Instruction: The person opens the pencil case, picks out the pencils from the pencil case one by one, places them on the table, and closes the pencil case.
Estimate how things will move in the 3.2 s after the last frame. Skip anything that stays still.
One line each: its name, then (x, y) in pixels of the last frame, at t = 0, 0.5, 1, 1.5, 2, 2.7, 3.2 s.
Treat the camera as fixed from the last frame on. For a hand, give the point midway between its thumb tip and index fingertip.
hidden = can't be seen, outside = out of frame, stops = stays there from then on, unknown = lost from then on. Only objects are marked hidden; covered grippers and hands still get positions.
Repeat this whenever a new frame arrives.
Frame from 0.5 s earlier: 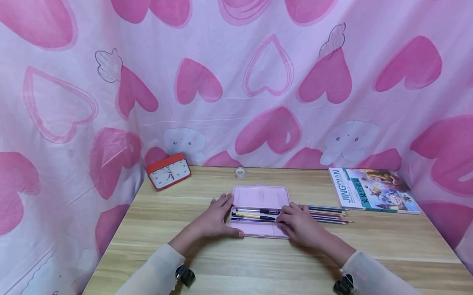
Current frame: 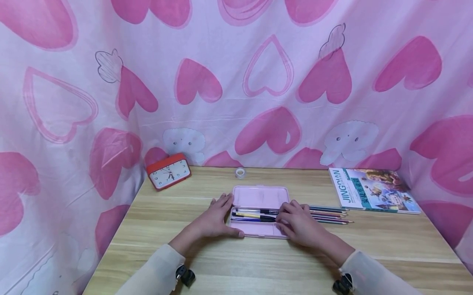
right hand: (276, 228) (278, 214) (279, 194) (279, 190) (280, 191) (278, 220) (275, 232)

